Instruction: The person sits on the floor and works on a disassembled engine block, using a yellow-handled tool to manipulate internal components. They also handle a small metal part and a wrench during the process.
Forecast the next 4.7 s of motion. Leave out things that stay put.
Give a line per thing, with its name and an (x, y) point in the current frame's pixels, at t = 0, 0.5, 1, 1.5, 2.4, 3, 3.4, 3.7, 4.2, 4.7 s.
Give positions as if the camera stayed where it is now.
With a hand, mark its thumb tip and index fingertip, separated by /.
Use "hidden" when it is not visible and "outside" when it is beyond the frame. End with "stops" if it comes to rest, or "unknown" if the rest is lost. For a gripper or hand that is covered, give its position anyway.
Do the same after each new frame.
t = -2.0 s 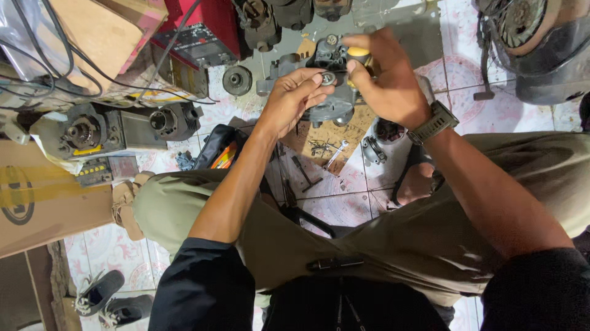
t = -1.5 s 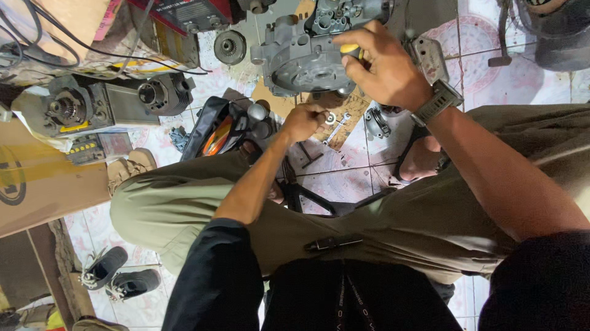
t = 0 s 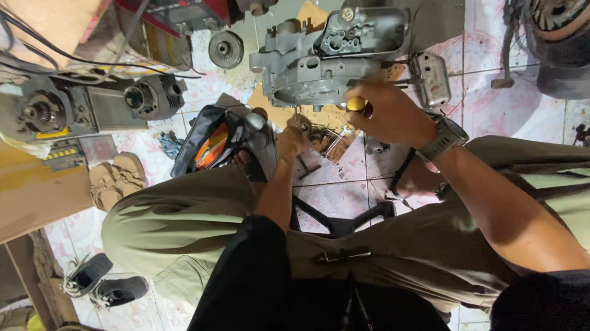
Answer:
yellow and black screwdriver: (355, 105) (385, 88) (413, 32) (399, 21) (389, 52) (348, 105) (339, 98) (335, 94) stops
left hand: (303, 130)/(299, 132) (347, 123)/(357, 115) (342, 42)/(342, 21) (350, 30)/outside (340, 54)/(333, 21) (301, 142)/(304, 134) (306, 131)/(294, 129) (307, 131)/(295, 140) (306, 134)/(298, 125) (307, 132)/(302, 120)
right hand: (349, 113)/(346, 94) (381, 92)/(386, 80) (415, 37)/(432, 19) (407, 33)/(413, 12) (389, 46)/(396, 34) (341, 106)/(346, 93) (332, 101)/(338, 88) (331, 98)/(334, 83) stops

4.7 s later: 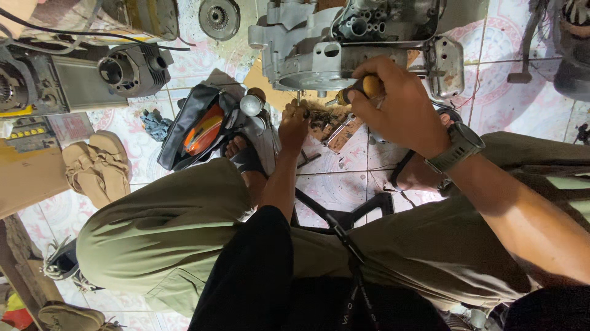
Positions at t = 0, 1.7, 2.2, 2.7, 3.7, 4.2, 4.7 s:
yellow and black screwdriver: (357, 91) (377, 91) (443, 65) outside (429, 4) (423, 10) (415, 13)
left hand: (308, 117)/(304, 104) (298, 106)/(301, 110) (372, 87)/(380, 82) (366, 7)/outside (360, 4)/outside (363, 4)/outside (367, 1)/outside
right hand: (352, 95)/(359, 76) (368, 100)/(370, 85) (429, 76)/(431, 56) outside (436, 21)/(434, 0) (455, 10)/(437, 7) (420, 35)/(413, 21)

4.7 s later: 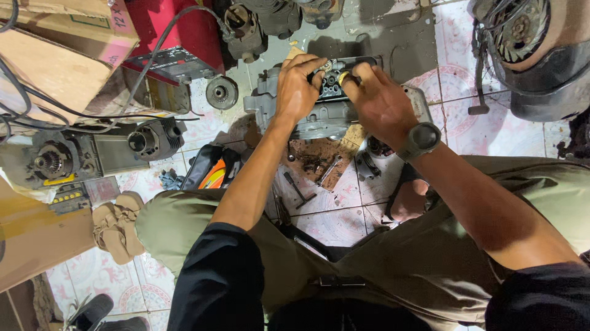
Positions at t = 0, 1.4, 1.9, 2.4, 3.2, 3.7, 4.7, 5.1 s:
yellow and black screwdriver: (347, 79) (348, 76) (349, 77) (348, 77) (343, 110) (320, 157) (316, 147) (325, 151)
left hand: (319, 73)/(326, 60) (320, 73)/(326, 59) (320, 70)/(327, 60) (322, 71)/(329, 60) (309, 99)/(315, 85) (286, 169)/(293, 164) (286, 158)/(287, 156) (296, 168)/(292, 164)
right hand: (354, 92)/(347, 84) (365, 89)/(352, 87) (359, 86)/(350, 88) (356, 86)/(353, 89) (341, 113)/(341, 105) (315, 163)/(316, 153) (312, 153)/(310, 140) (322, 160)/(320, 147)

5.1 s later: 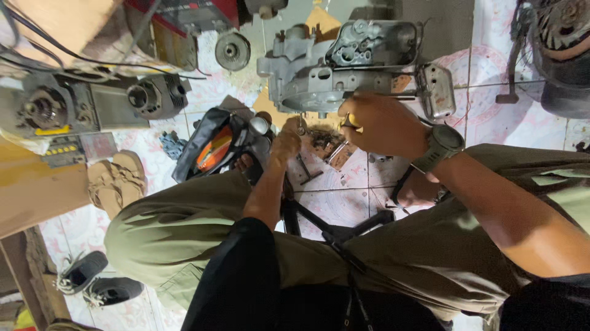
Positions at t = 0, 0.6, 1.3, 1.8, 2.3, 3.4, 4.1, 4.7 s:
yellow and black screwdriver: (350, 120) (388, 96) (405, 72) (355, 138) hidden hidden hidden hidden
left hand: (306, 140)/(301, 136) (341, 115)/(354, 107) (345, 65)/(356, 56) (291, 101)/(320, 66) (300, 102)/(318, 68) (315, 88)/(318, 75) (353, 40)/(363, 18) (359, 39)/(375, 15)
right hand: (346, 130)/(345, 116) (380, 109)/(384, 94) (400, 73)/(405, 70) (356, 133)/(358, 126) (346, 136)/(347, 127) (343, 141)/(348, 143) (387, 50)/(391, 46) (388, 36)/(388, 30)

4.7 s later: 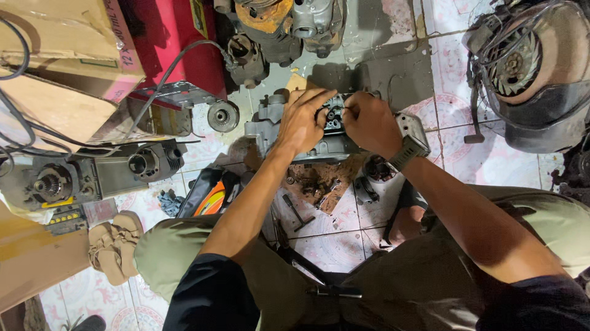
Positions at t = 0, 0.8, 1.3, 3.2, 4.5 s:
left hand: (324, 111)/(335, 93) (324, 111)/(336, 92) (322, 111)/(336, 93) (312, 158)/(316, 136) (318, 162)/(323, 144)
right hand: (348, 108)/(348, 103) (344, 111)/(348, 105) (345, 109)/(347, 102) (331, 188)/(328, 184) (358, 184)/(359, 188)

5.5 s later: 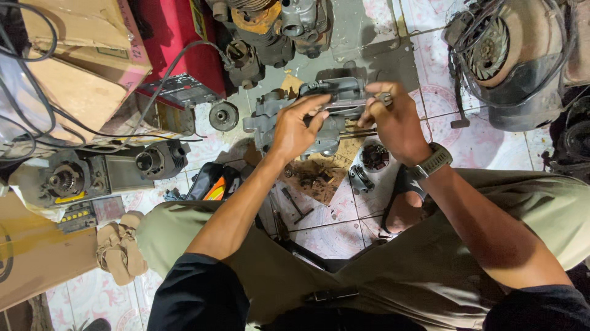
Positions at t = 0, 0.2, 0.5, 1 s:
silver open-end wrench: (350, 104) (350, 93) (344, 87) (342, 83)
left hand: (325, 116)/(329, 97) (322, 104)/(320, 78) (318, 97)/(313, 74) (319, 94)/(316, 71)
right hand: (373, 99)/(368, 90) (368, 91)/(367, 82) (362, 86)/(359, 81) (355, 78)/(349, 77)

